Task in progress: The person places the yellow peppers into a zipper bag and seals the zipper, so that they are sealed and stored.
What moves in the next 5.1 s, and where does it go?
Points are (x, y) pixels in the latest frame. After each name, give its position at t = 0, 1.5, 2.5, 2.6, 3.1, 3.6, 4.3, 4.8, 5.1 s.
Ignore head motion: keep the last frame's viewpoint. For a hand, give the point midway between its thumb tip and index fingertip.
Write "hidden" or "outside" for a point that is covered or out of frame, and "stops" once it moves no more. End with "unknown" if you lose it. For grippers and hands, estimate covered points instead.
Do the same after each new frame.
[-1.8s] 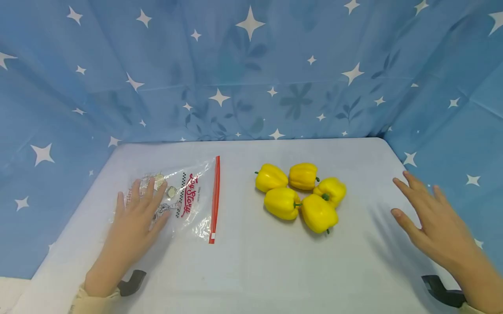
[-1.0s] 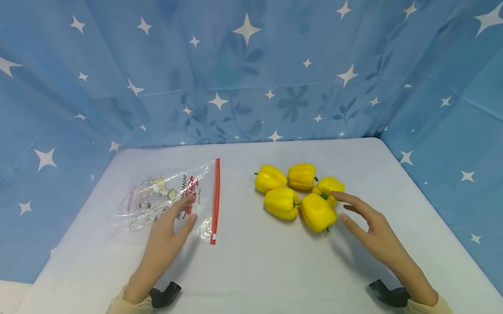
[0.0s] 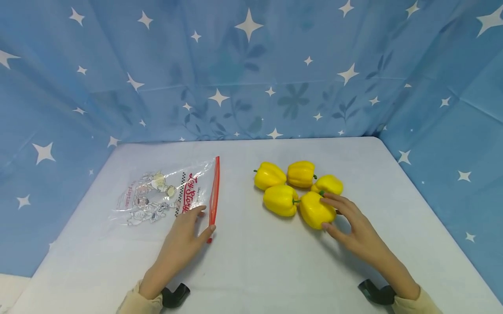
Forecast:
yellow bell pepper: (317, 210) (316, 212) (285, 212) (275, 212) (232, 213) (220, 216) (217, 215) (213, 207) (210, 208)
left hand: (212, 218) (207, 226) (199, 222) (200, 222) (198, 222) (199, 221) (201, 219) (204, 219) (205, 220)
right hand: (326, 213) (326, 216) (294, 214) (283, 216) (240, 215) (226, 215) (222, 212) (222, 205) (220, 205)

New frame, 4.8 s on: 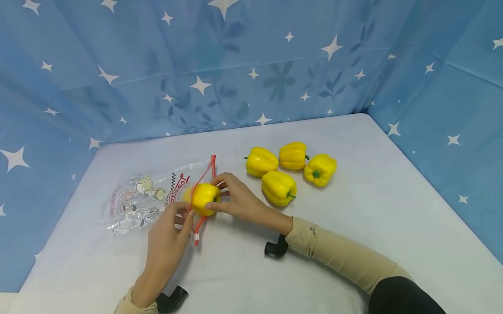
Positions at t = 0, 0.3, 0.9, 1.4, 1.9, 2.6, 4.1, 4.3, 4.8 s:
yellow bell pepper: (203, 199) (202, 199) (193, 204) (186, 210) stops
yellow bell pepper: (279, 188) (279, 188) (279, 188) (279, 188) (279, 188) (278, 191) (254, 197) (241, 200) (224, 202)
right hand: (212, 196) (211, 196) (207, 206) (212, 195) (241, 181) (273, 181) (261, 190) (248, 192) (229, 193)

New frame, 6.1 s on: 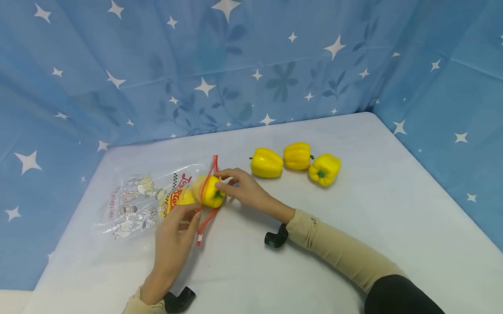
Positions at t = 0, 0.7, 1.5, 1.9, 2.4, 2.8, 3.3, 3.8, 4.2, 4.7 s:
yellow bell pepper: (208, 191) (203, 190) (195, 197) stops
yellow bell pepper: (266, 163) (266, 163) (266, 163) (266, 163) (266, 163) (266, 163) (263, 166) (263, 166) (256, 169) (246, 181)
right hand: (218, 182) (216, 192) (219, 192) (225, 181) (242, 156) (257, 154) (265, 160) (266, 162) (260, 165) (249, 175)

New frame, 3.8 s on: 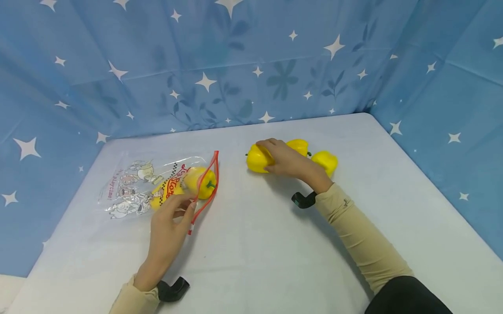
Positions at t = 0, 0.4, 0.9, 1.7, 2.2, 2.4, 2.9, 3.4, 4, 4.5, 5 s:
yellow bell pepper: (261, 159) (254, 162) (245, 173) (229, 187) (220, 188) (218, 187) (211, 189) (205, 194) (198, 191) (191, 193) (181, 193)
right hand: (265, 157) (259, 159) (248, 169) (233, 184) (224, 186) (222, 185) (220, 187) (216, 193) (216, 191) (210, 200) (207, 206)

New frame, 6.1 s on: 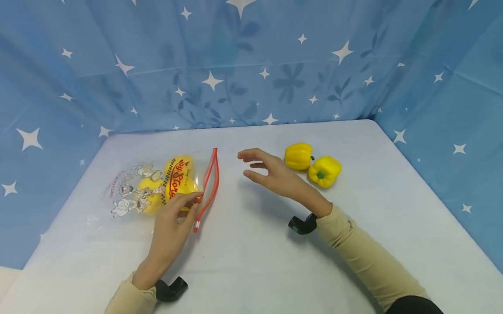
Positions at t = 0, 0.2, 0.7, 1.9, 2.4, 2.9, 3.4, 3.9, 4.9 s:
yellow bell pepper: (298, 156) (298, 156) (298, 156) (297, 156) (296, 156) (295, 157) (289, 156) (279, 157) (256, 158)
right hand: (245, 165) (256, 158) (283, 144) (305, 148) (304, 152) (300, 154) (295, 154) (286, 153) (268, 154)

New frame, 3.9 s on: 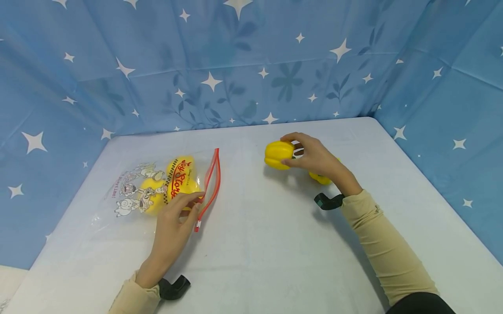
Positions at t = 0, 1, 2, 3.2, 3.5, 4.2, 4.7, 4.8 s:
clear printed zipper bag with red seal: (160, 188) (160, 188) (164, 190) (170, 193) stops
yellow bell pepper: (279, 155) (256, 157) (230, 186) (219, 200) (218, 199) (209, 197) (201, 197) (200, 196)
left hand: (205, 202) (204, 201) (208, 201) (217, 208) stops
right hand: (286, 152) (268, 153) (240, 182) (229, 193) (227, 194) (224, 199) (220, 201) (220, 203)

